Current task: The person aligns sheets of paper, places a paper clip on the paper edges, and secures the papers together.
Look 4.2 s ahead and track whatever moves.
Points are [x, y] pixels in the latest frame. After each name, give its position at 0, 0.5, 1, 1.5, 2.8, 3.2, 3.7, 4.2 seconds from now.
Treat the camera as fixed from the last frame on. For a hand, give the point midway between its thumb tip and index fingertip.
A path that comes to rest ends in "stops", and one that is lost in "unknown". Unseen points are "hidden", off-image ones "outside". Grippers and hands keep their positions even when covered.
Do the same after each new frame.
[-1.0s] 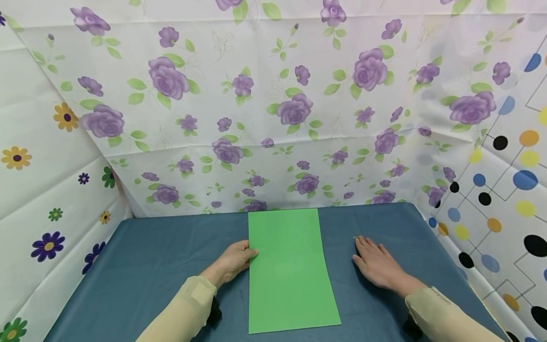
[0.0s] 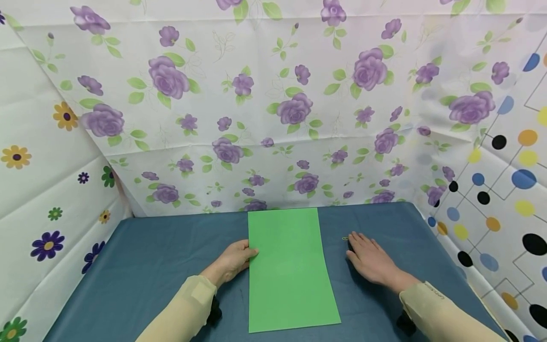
right hand: [343, 242] [350, 234] [343, 237] [341, 237] [343, 237] [343, 237] [343, 237] [346, 230]

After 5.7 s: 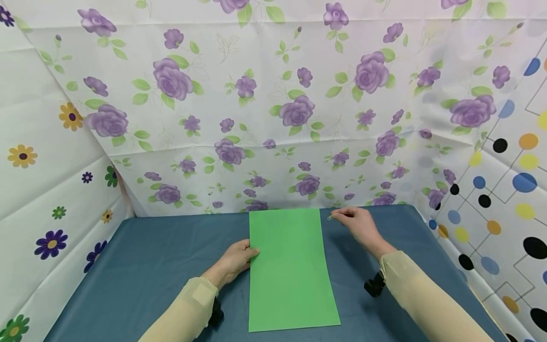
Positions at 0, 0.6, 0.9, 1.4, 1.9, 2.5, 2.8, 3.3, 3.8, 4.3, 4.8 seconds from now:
small paper clip: [330, 218] [312, 204] [299, 202] [281, 201] [269, 201] [260, 206] stops
right hand: [327, 213] [308, 199] [295, 194] [278, 196] [266, 196] [258, 202] [259, 203] stops

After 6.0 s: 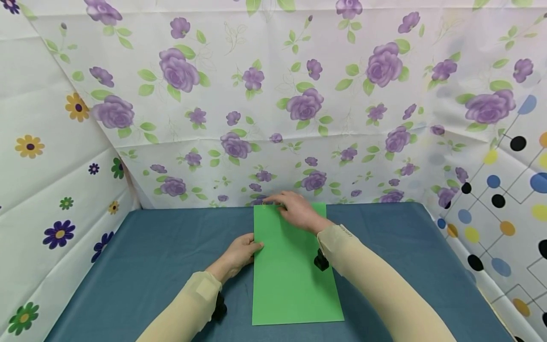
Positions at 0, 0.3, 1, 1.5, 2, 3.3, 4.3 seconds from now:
right hand: [268, 204] [268, 205] [268, 206] [268, 206] [284, 197] [320, 233] [316, 246]

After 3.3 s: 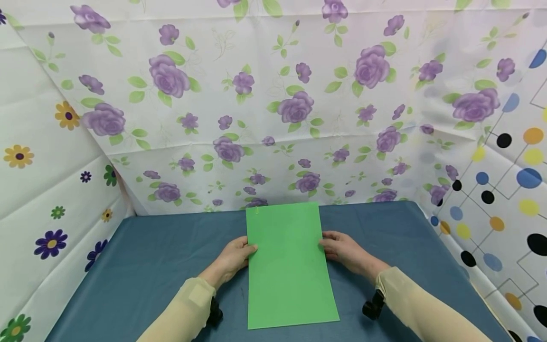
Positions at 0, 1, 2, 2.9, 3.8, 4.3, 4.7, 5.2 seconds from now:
left hand: [256, 241] [257, 239] [258, 256] [256, 258] [251, 257] [251, 257] [252, 258] [252, 262]
right hand: [315, 234] [312, 247] stops

